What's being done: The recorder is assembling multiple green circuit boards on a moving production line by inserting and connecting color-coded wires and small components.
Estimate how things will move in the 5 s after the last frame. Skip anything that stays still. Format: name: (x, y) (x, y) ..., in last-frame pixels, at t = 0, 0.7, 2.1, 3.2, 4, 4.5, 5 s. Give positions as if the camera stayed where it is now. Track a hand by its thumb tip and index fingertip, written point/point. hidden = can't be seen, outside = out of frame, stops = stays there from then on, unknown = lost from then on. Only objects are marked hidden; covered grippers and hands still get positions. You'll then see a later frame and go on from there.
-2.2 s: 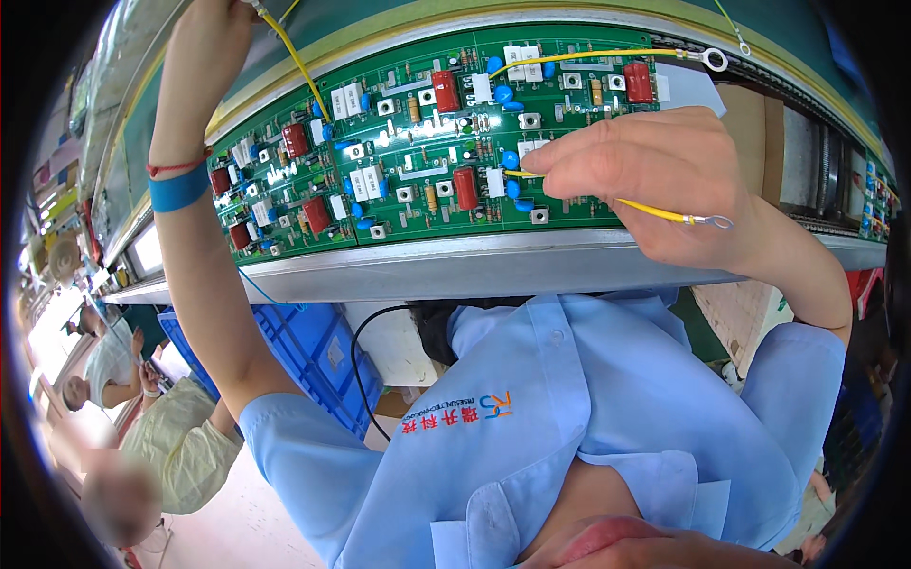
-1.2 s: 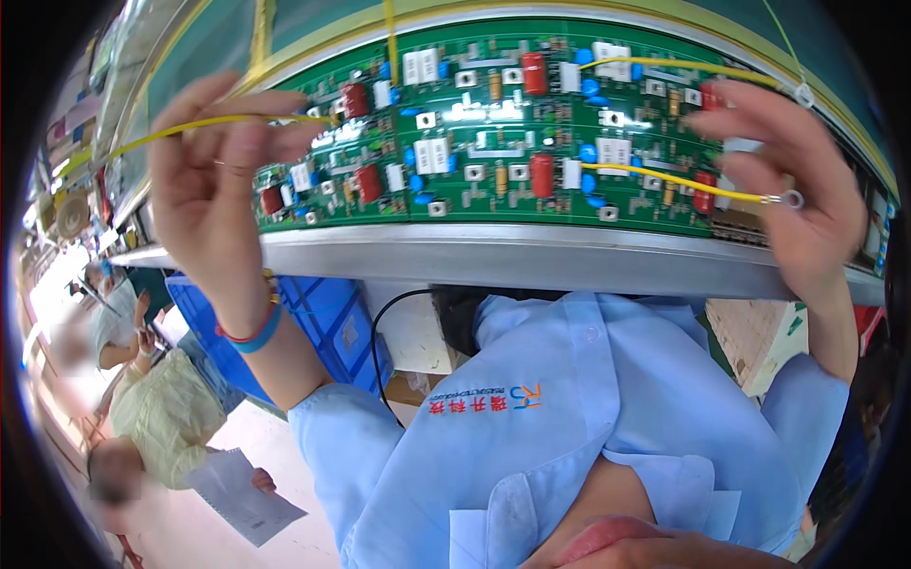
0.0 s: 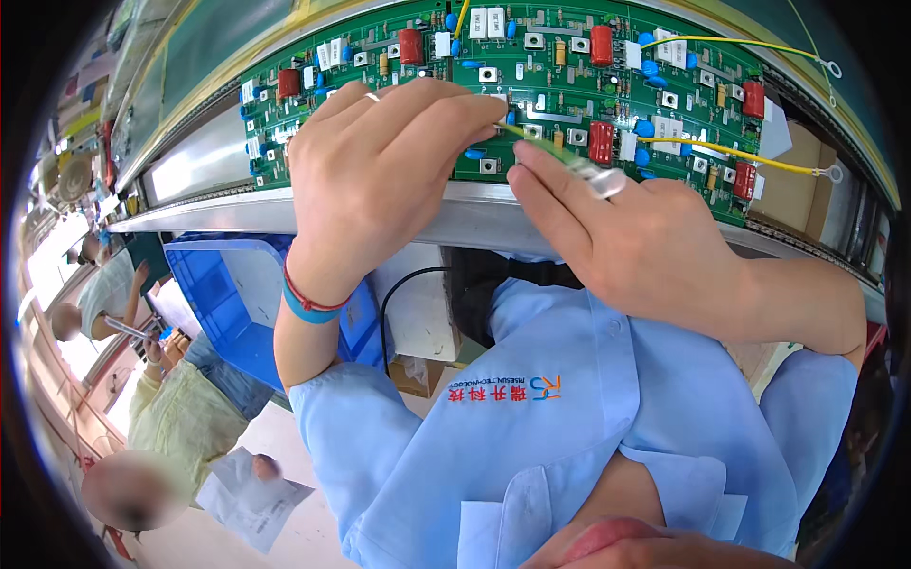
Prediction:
large green circuit board panel: (615, 100) (646, 107) (849, 206) (806, 170) stops
large green circuit board panel: (327, 88) (279, 116) (383, 100) stops
yellow-green wire with ring terminal: (548, 147) (563, 188) (563, 188) hidden hidden hidden hidden
yellow-green wire with ring terminal: hidden outside outside (257, 38) (273, 64) (283, 80) (306, 91)
yellow-green wire with ring terminal: hidden hidden hidden hidden hidden outside (433, 24)
left hand: (455, 127)/(476, 115) (192, 160)/(182, 152) (288, 62)/(276, 70) (234, 61)/(234, 51) (284, 78)/(285, 68) (296, 90)/(300, 80) (252, 28)/(265, 1)
right hand: (587, 224)/(543, 183) (610, 213)/(596, 158) (796, 237)/(808, 218) outside outside (430, 7)/outside (417, 49)/(397, 47)

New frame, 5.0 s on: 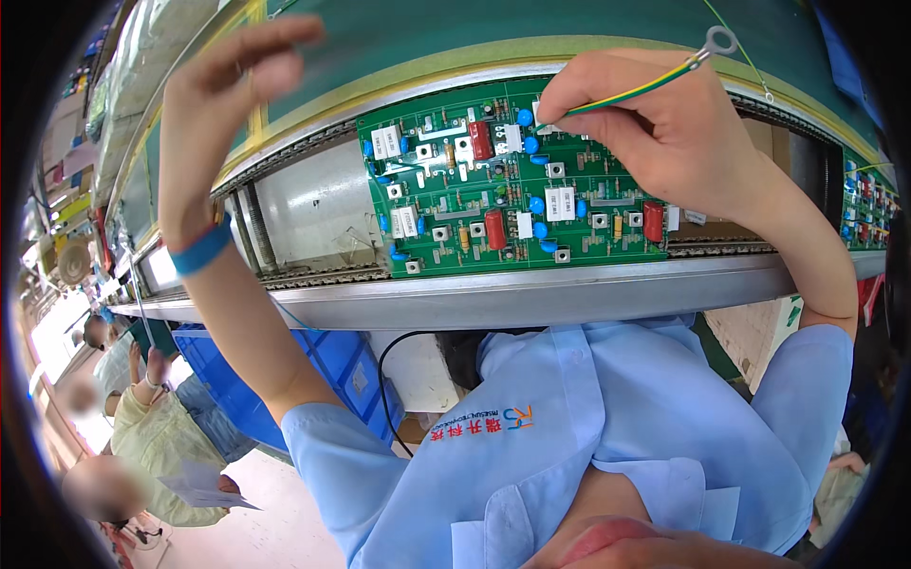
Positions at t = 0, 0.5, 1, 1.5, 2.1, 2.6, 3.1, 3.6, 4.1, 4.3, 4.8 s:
large green circuit board panel: (512, 182) (512, 182) (512, 182) (512, 182) (512, 182) (512, 182) (512, 182) (512, 182) (512, 182) (512, 182) (707, 174)
yellow-green wire with ring terminal: (633, 92) (604, 113) (572, 84) stops
yellow-green wire with ring terminal: hidden outside (216, 36) (248, 256) (323, 210) (432, 266) (391, 273) stops
yellow-green wire with ring terminal: hidden hidden hidden hidden hidden (695, 34) (589, 258) (628, 206) (611, 228) (615, 215) (615, 215)
left hand: (290, 61)/(305, 22) (304, 5)/(296, 0) (225, 60)/(222, 43) (274, 256)/(268, 237) (344, 225)/(348, 218) (396, 261)/(391, 238) (337, 266)/(333, 248) (351, 256)/(347, 242) (357, 228)/(360, 207) (351, 230)/(361, 208) (584, 217)/(565, 176)
right hand: (577, 114)/(559, 111) (558, 119)/(540, 116) (570, 90)/(545, 70) outside outside (627, 38)/(600, 12) (590, 278)/(576, 264) (643, 216)/(619, 217) (608, 231)/(589, 233) (678, 217)/(643, 176) (613, 337)/(600, 321)

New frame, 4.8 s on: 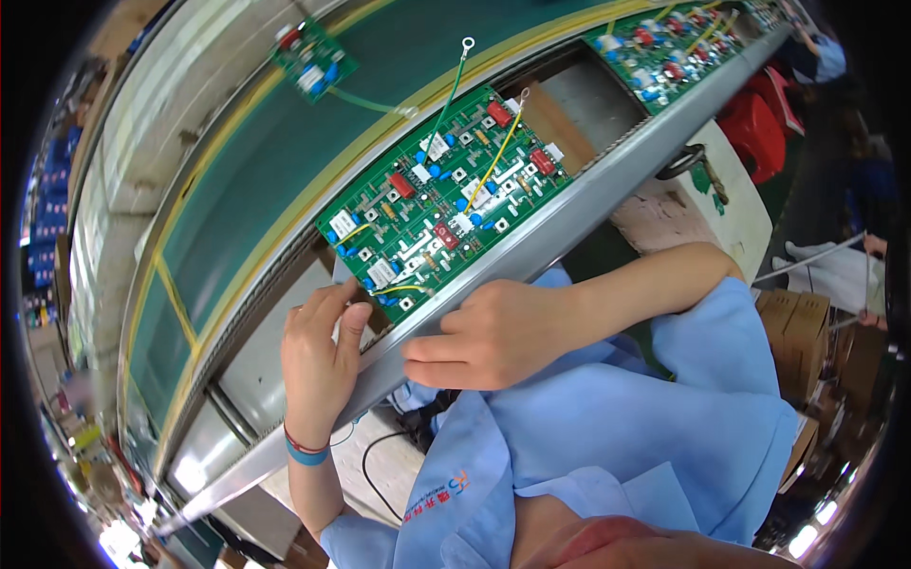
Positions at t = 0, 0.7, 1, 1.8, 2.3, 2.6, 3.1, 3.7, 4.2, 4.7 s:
large green circuit board panel: (441, 199) (563, 107) (580, 101) (651, 59) (689, 44) stops
small green circuit board with wire: (313, 60) (313, 60) (313, 60) (324, 75) (329, 47) (489, 51) (719, 134) (754, 143) (763, 94) (727, 41)
left hand: (365, 304)/(353, 284) (434, 176)/(429, 153) (240, 91)/(242, 71) (299, 65)/(332, 38) (284, 72)/(328, 17) (429, 74)/(483, 16) (664, 136)/(704, 91) (720, 143)/(748, 105) (739, 157)/(768, 99) (622, 156)/(650, 82)
right hand: (450, 368)/(419, 364) (519, 234)/(508, 215) (552, 210)/(535, 190) (653, 127)/(637, 105) (676, 94)/(663, 74) (716, 105)/(719, 66) (711, 149)/(739, 58) (740, 169)/(777, 90) (760, 118)/(783, 76) (727, 61)/(742, 24)

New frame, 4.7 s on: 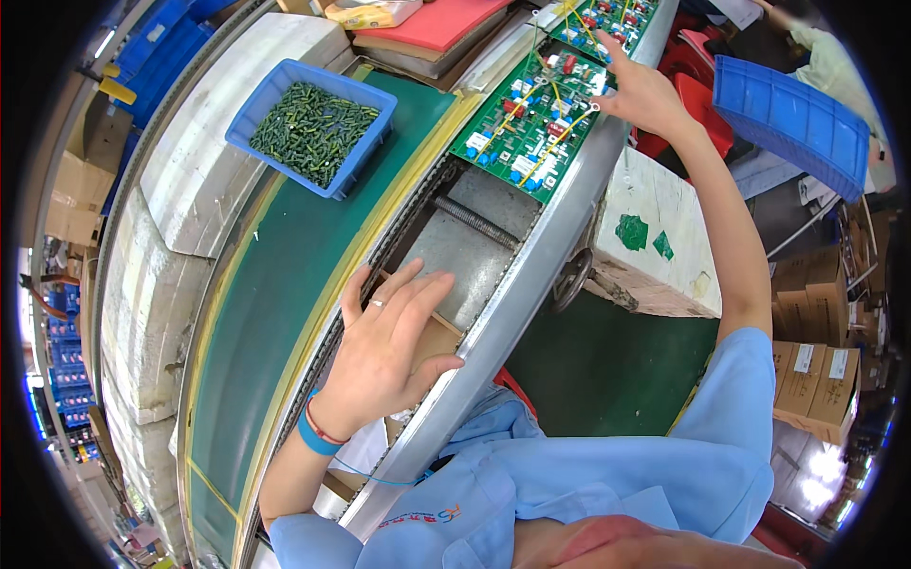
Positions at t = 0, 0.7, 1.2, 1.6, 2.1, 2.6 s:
small green circuit board with wire: (587, 74) (571, 76) (566, 79) (580, 84) stops
left hand: (453, 365)/(450, 283) (444, 364)/(437, 291) (432, 363)/(421, 291) (427, 370)/(412, 303) outside/(309, 523) unknown
right hand: (600, 95)/(602, 31) (580, 95)/(579, 32) (567, 99)/(562, 37) (591, 89)/(597, 32) (521, 229)/(505, 221) (538, 181)/(531, 175)

